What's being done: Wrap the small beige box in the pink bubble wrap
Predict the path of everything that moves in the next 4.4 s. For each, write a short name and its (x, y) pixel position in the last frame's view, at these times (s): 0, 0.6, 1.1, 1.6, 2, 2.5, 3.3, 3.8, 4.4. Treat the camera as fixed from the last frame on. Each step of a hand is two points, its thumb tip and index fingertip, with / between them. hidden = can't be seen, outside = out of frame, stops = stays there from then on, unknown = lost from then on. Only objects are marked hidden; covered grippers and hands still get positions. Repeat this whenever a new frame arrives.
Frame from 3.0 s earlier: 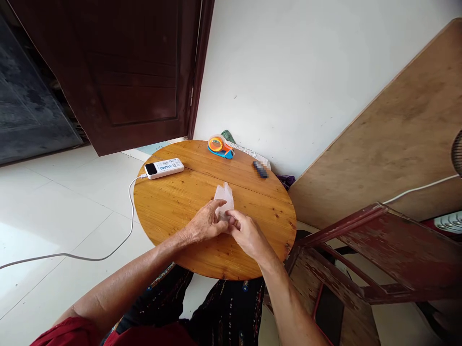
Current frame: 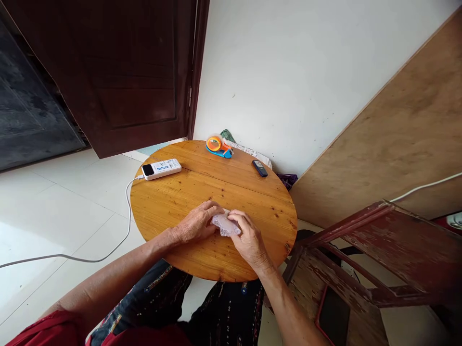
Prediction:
pink bubble wrap sheet: (225, 224) (227, 216) (226, 215) (226, 215) (224, 215) stops
smartphone in red case: (334, 315) (334, 315) (334, 315) (334, 315) (334, 315) (334, 315) (333, 315) (293, 269) (236, 203)
left hand: (214, 224)/(224, 214) (225, 221)/(227, 209) (226, 215)/(226, 198) (225, 213)/(227, 195) (224, 209)/(227, 199) (221, 211)/(226, 207) (218, 214)/(222, 214) (221, 216)/(224, 214) (219, 206)/(225, 200)
right hand: (232, 225)/(227, 219) (232, 210)/(227, 210) (229, 212)/(224, 209) (232, 198)/(231, 207) (230, 218)/(223, 210) (230, 220)/(224, 209) (328, 308)/(336, 312) unknown

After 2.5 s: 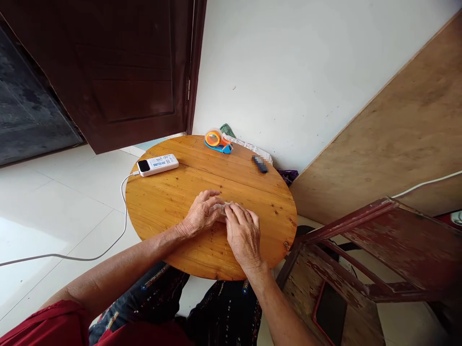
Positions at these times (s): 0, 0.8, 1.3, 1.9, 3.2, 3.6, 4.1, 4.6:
pink bubble wrap sheet: (224, 210) (222, 212) (224, 211) (220, 212) hidden hidden hidden (214, 206)
smartphone in red case: (330, 311) (330, 312) (293, 269) (234, 201) (225, 207) (225, 209) (227, 213) (234, 222)
left hand: (219, 208)/(224, 205) (216, 211)/(220, 212) (219, 214)/(222, 212) (216, 204)/(223, 198) (213, 197)/(223, 199) (213, 201)/(227, 201) (215, 205)/(231, 206) (209, 198)/(217, 195)
right hand: (228, 217)/(222, 207) (326, 305)/(334, 309) unknown

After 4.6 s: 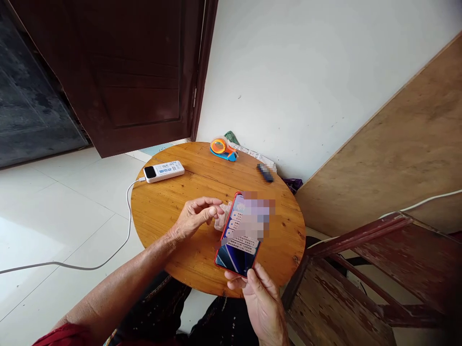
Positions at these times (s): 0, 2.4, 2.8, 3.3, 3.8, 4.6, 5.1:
pink bubble wrap sheet: (222, 217) (230, 219) (232, 220) (231, 221) (233, 221) (229, 222) (230, 217)
smartphone in red case: (243, 235) (330, 337) (345, 333) stops
left hand: (217, 209)/(224, 205) (225, 222)/(227, 214) (229, 229)/(232, 218) (230, 226)/(229, 220) (230, 225)/(230, 220) (229, 224)/(229, 212) (229, 223)/(230, 220)
right hand: (250, 272)/(243, 261) (314, 282)/(308, 275) (236, 208)/(238, 213) (231, 205)/(233, 206) (234, 205)/(234, 196) (241, 221)/(231, 210) (237, 235)/(231, 216)

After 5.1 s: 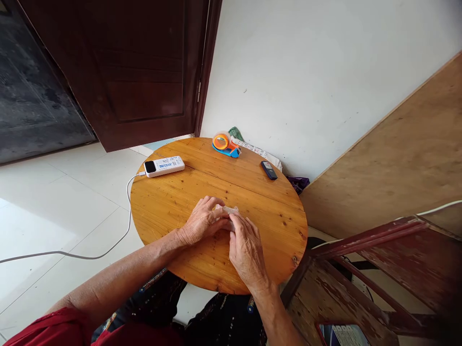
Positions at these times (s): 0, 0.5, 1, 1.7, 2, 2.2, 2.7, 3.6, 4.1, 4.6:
left hand: (227, 219)/(229, 216) (228, 219)/(226, 218) (221, 218)/(224, 218) (219, 221)/(226, 219) (215, 214)/(223, 214) (216, 215)/(224, 215) (215, 217)/(223, 217) (217, 220)/(224, 220) (217, 222)/(224, 207) (217, 222)/(225, 205)
right hand: (235, 231)/(229, 212) (234, 224)/(238, 200) (229, 223)/(229, 208) (229, 224)/(226, 210) (230, 225)/(226, 212) (231, 225)/(226, 212) (230, 227)/(225, 213) (237, 217)/(231, 216) (234, 219)/(229, 220) (234, 214)/(230, 221)

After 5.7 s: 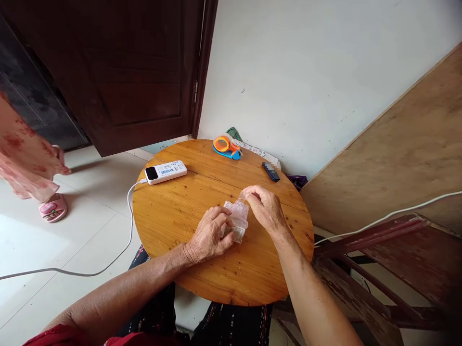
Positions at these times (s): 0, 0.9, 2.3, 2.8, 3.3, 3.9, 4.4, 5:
pink bubble wrap sheet: (237, 220) (236, 223) (236, 212) (232, 211) (227, 205) (227, 208) (224, 225) (225, 226)
left hand: (231, 232)/(231, 228) (223, 218)/(228, 213) (234, 202)/(224, 187) (227, 203)/(222, 191) (206, 185)/(207, 187) (219, 208)/(223, 196) (212, 236)/(216, 236) (209, 237)/(218, 214)
right hand: (249, 193)/(244, 197) (250, 195)/(253, 201) (250, 204)/(247, 205) (254, 204)/(249, 207) (257, 208)/(253, 209) (246, 217)/(241, 205) (247, 249)/(242, 249) (253, 225)/(255, 224)

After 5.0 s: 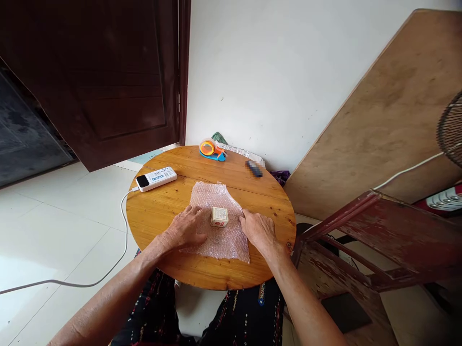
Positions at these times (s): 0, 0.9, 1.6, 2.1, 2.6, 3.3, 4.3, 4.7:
pink bubble wrap sheet: (217, 222) (218, 222) (215, 220) (215, 220) (214, 220) (211, 215) (216, 219) (215, 219)
small beige box: (219, 217) (219, 217) (219, 217) (219, 217) (227, 213) (267, 211) stops
left hand: (203, 234)/(209, 212) (205, 207)/(211, 206) (204, 205)/(213, 198) (215, 198)/(223, 197) (214, 197)/(224, 198) (220, 214)/(223, 216) (218, 228)/(218, 210) (218, 220)/(216, 208)
right hand: (242, 218)/(244, 217) (238, 204)/(238, 206) (244, 206)/(243, 205) (246, 207)/(244, 203) (225, 216)/(223, 204) (207, 212)/(203, 205) (234, 210)/(236, 204) (237, 209)/(236, 205)

